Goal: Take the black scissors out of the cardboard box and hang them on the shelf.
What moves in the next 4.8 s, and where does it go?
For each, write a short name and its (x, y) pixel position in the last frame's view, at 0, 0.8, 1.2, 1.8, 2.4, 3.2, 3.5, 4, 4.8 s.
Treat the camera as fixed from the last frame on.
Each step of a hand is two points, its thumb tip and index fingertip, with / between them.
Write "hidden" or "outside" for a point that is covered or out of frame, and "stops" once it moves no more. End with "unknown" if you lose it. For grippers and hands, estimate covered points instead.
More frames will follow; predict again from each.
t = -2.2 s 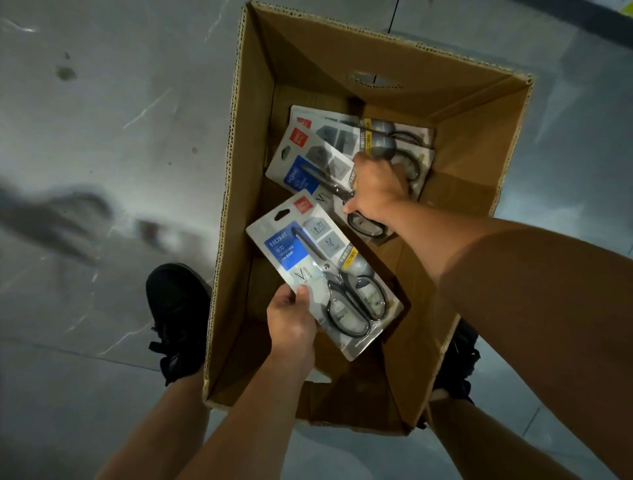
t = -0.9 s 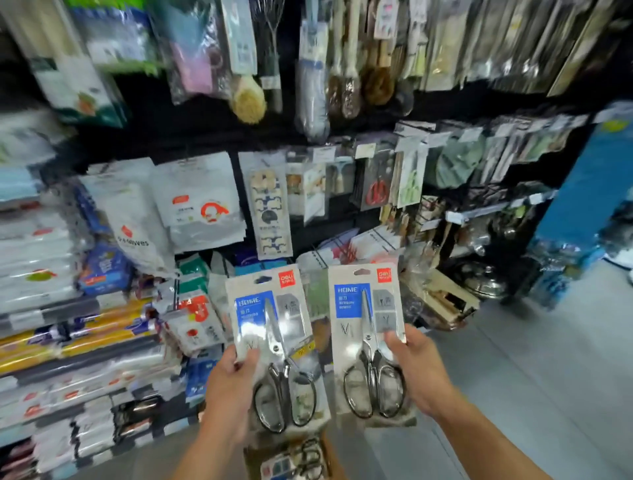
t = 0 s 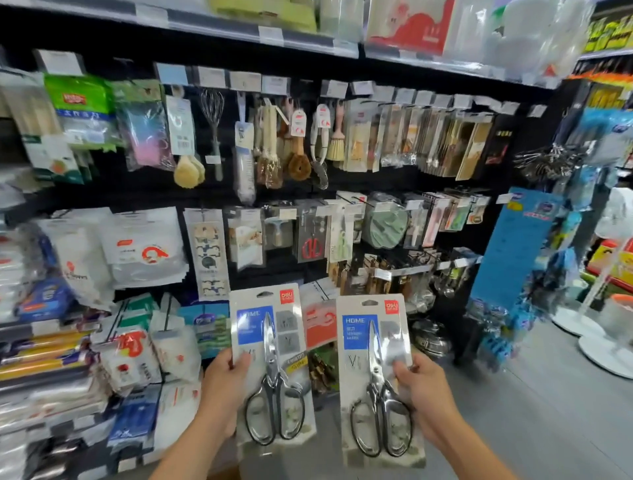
packaged black scissors: (272, 368) (328, 282) (358, 263) (370, 253) (364, 253) (371, 251) (376, 246) (382, 236) (376, 229)
packaged black scissors: (378, 378) (396, 239) (420, 224) (424, 201) (414, 200) (395, 199) (396, 188) stops
left hand: (249, 352)/(253, 349) (312, 278)/(315, 272) (342, 255)/(342, 261) (351, 254)/(355, 248) (348, 253)/(351, 248) (354, 251)/(357, 247) (359, 245)/(364, 241) (367, 234)/(372, 230) (362, 227)/(366, 224)
right hand: (392, 364)/(385, 360) (402, 269)/(397, 274) (408, 252)/(405, 252) (393, 233)/(392, 231) (386, 228)/(385, 226) (374, 222)/(372, 221) (389, 238)/(389, 244) (408, 257)/(408, 261) (415, 259)/(416, 263)

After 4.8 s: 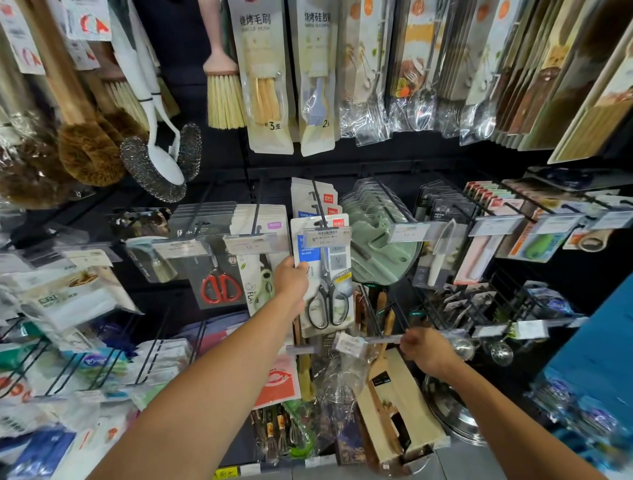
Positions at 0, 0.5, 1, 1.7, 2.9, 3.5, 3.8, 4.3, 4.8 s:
packaged black scissors: (324, 274) (319, 254) (320, 247) stops
left hand: (302, 263)/(308, 260) (303, 247)/(300, 259) (291, 409)/(283, 418) outside outside outside outside outside outside
right hand: (404, 344)/(404, 355) (407, 347)/(408, 359) (359, 402)/(361, 403) outside outside outside outside outside outside

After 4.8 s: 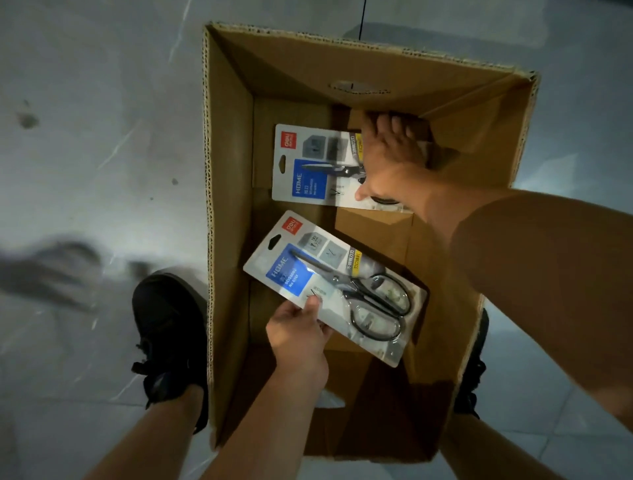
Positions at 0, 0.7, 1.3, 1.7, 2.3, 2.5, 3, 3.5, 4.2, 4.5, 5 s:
packaged black scissors: (334, 286) (312, 433) hidden hidden hidden hidden hidden hidden hidden hidden hidden
packaged black scissors: (346, 168) (519, 146) hidden hidden hidden hidden hidden hidden hidden hidden hidden
left hand: (315, 299)/(309, 292) (209, 362)/(241, 393) unknown
right hand: (357, 197)/(364, 119) (516, 199)/(530, 187) unknown

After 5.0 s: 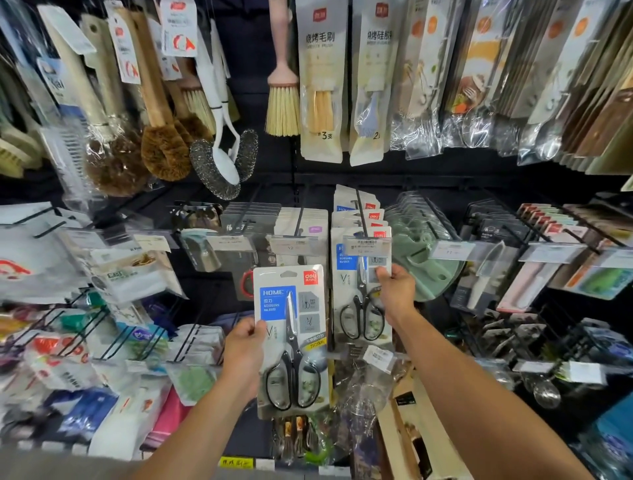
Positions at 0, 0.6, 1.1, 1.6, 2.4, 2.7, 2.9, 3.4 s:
packaged black scissors: (292, 339) (330, 329) (356, 306) (363, 302) (364, 289) (361, 281) (359, 265) (360, 256)
packaged black scissors: (362, 285) (374, 226) stops
left hand: (262, 322)/(270, 328) (304, 310)/(309, 304) (331, 290)/(337, 291) (334, 287)/(337, 296) (333, 278)/(339, 284) (333, 266)/(341, 264) (339, 260)/(337, 261) (341, 280)/(337, 293)
right hand: (380, 270)/(373, 264) (390, 275)/(394, 270) (435, 260)/(447, 226) (437, 272)/(437, 238) (439, 273)/(437, 237) stops

